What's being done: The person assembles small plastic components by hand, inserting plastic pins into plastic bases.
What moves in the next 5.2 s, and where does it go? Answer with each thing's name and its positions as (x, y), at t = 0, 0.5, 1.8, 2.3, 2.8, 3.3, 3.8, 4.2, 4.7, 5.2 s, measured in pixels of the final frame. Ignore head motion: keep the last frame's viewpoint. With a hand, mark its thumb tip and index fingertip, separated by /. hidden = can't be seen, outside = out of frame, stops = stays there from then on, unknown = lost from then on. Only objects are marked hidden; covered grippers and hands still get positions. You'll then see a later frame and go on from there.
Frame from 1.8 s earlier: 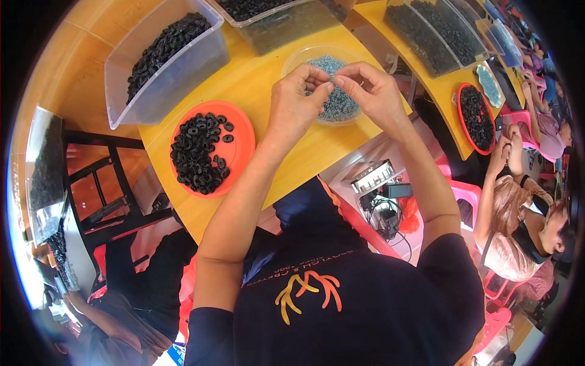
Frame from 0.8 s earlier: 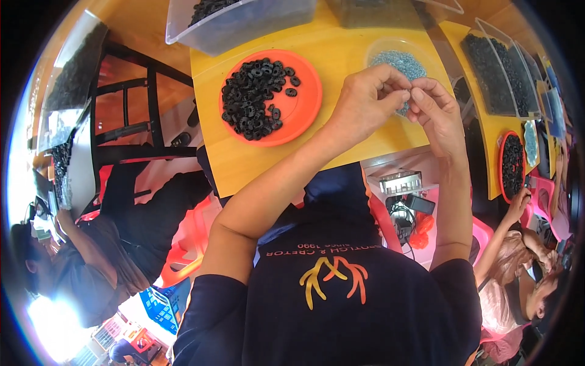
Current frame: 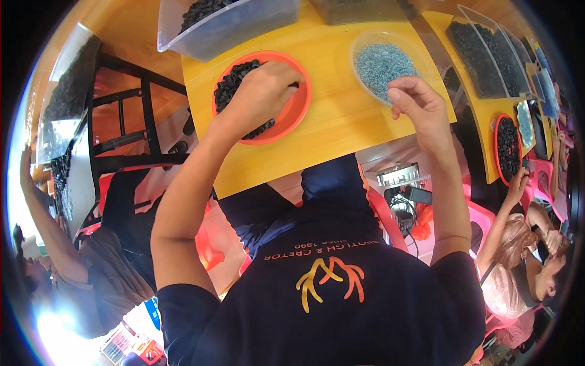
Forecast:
black plastic ring base: (294, 84) (321, 103) (279, 159) (281, 150) (283, 132) (294, 140) (303, 149) (297, 143) (301, 136) (306, 136)
black plastic pin piece: hidden hidden hidden hidden (280, 125) (298, 139) (302, 137) (305, 135) (309, 134) (311, 131)
left hand: (287, 90)/(292, 83) (320, 111)/(318, 94) (280, 167)/(275, 155) (282, 155)/(278, 142) (283, 138)/(280, 127) (296, 146)/(294, 135) (306, 155)/(304, 147) (299, 149)/(299, 139) (300, 142)/(303, 133) (301, 141)/(305, 133)
right hand: (392, 93)/(389, 88) (341, 102)/(336, 93) (294, 95)/(285, 91) (294, 96)/(289, 88) (284, 119)/(288, 119) (299, 139)/(306, 134) (308, 154)/(326, 150) (305, 145)/(319, 141) (309, 134)/(321, 145) (314, 141)/(330, 139)

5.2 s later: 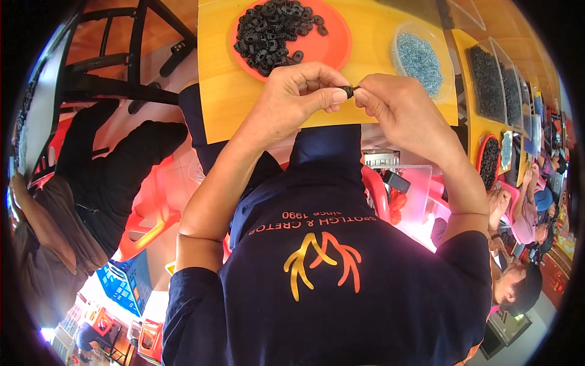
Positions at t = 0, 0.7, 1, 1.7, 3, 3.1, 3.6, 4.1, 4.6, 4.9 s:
black plastic ring base: (346, 91) (347, 94) (350, 91) (362, 86) hidden hidden hidden hidden hidden hidden
black plastic pin piece: (355, 88) (354, 93) (358, 90) (371, 85) hidden hidden hidden hidden hidden hidden
black plastic ring base: hidden hidden hidden hidden hidden hidden hidden (312, 42) (310, 68) (313, 72)
left hand: (342, 94)/(346, 88) (347, 95)/(348, 91) (348, 93)/(350, 88) (351, 89)/(374, 70) outside outside outside (303, 87)/(305, 75) (318, 72)/(319, 55) (323, 75)/(320, 62)
right hand: (357, 98)/(367, 102) (361, 95)/(368, 101) (356, 95)/(359, 109) (393, 77)/(351, 79) (392, 70)/(362, 64) (387, 68)/(360, 65) (308, 57)/(304, 49) (321, 51)/(325, 40) (334, 73)/(332, 65) (396, 67)/(398, 60)

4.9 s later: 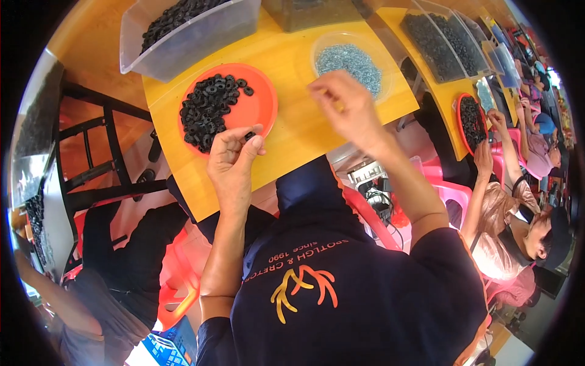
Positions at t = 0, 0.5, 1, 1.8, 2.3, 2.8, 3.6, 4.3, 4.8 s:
black plastic ring base: (250, 136) (266, 140) (265, 141) (288, 120) (283, 139) (257, 168) (253, 169) (254, 164) (252, 156)
left hand: (257, 137)/(250, 127) (268, 145)/(264, 129) (268, 148)/(266, 132) (288, 129)/(283, 116) (283, 145)/(279, 135) (258, 175)/(253, 165) (253, 176)/(248, 166) (254, 170)/(250, 161) (250, 163)/(248, 154)
right hand: (319, 94)/(318, 86) (361, 60)/(360, 54) (339, 59)/(341, 52) (302, 107)/(296, 107) (290, 138)/(287, 129) (254, 129)/(250, 122) (242, 129)/(236, 121) (248, 119)/(245, 112) (253, 116)/(251, 108)

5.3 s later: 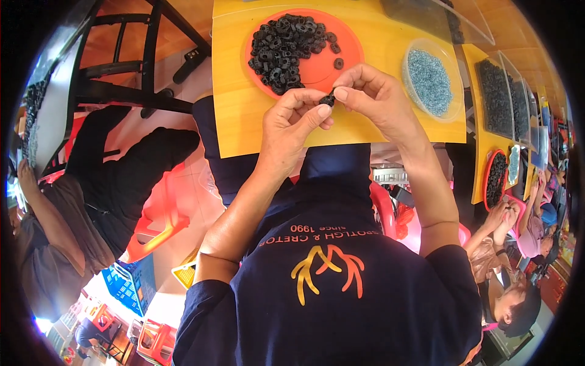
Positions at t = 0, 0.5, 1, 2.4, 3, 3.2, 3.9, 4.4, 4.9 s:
black plastic ring base: (326, 102) (331, 102) (336, 101) (351, 120) (364, 113) (365, 113) hidden hidden hidden
black plastic pin piece: (333, 92) (340, 94) (346, 95) (360, 119) (375, 114) (377, 114) hidden hidden hidden
left hand: (325, 107)/(324, 97) (330, 107)/(328, 97) (335, 107)/(335, 98) (350, 123)/(352, 116) (369, 123)/(373, 106) (365, 124)/(374, 101) (358, 69)/(363, 56) outside (326, 124)/(331, 113)
right hand: (338, 93)/(337, 88) (347, 94)/(343, 90) (353, 95)/(345, 95) (365, 126)/(378, 128) (383, 112)/(347, 111) (392, 107)/(351, 104) (397, 90)/(368, 81) (367, 70)/(361, 66) (335, 67)/(335, 57)

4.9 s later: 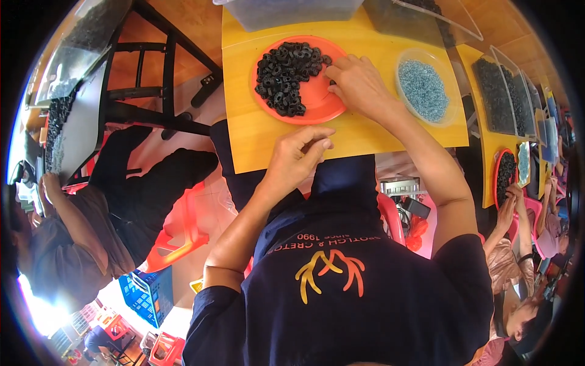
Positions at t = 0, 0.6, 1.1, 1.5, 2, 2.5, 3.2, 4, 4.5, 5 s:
black plastic ring base: (335, 91) (335, 103) (317, 139) (313, 139) (315, 135) (337, 140) stops
left hand: (326, 140)/(331, 130) (332, 115)/(330, 96) (313, 146)/(311, 135) (311, 145)/(308, 138) (313, 142)/(310, 131) (334, 146)/(336, 136) stops
right hand: (333, 86)/(333, 78) (348, 93)/(336, 89) (327, 100)/(320, 95) (318, 97)/(304, 97) (346, 79)/(340, 72) (443, 77)/(444, 74) (432, 74)/(432, 69) (426, 77)/(424, 71) (423, 78)/(421, 70) (430, 87)/(428, 81)

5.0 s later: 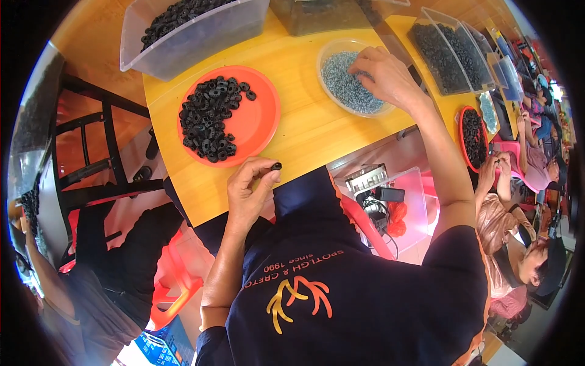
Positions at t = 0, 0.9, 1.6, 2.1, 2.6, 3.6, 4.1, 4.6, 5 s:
black plastic ring base: (276, 166) (276, 166) (276, 166) (276, 167) (314, 122) (287, 130) (276, 134) (277, 129) (273, 133)
left hand: (276, 173)/(274, 165) (275, 174)/(274, 165) (275, 174)/(274, 165) (275, 173)/(274, 165) (313, 128)/(311, 120) (291, 141)/(285, 134) (277, 141)/(275, 133) (278, 136)/(276, 127) (274, 142)/(272, 133)
right hand: (363, 76)/(358, 70) (336, 71)/(339, 65) (347, 66)/(347, 63) (363, 66)/(358, 60) (346, 72)/(331, 62) (308, 145)/(264, 124) (292, 136)/(274, 119) (282, 119)/(270, 109) (282, 127)/(264, 119)

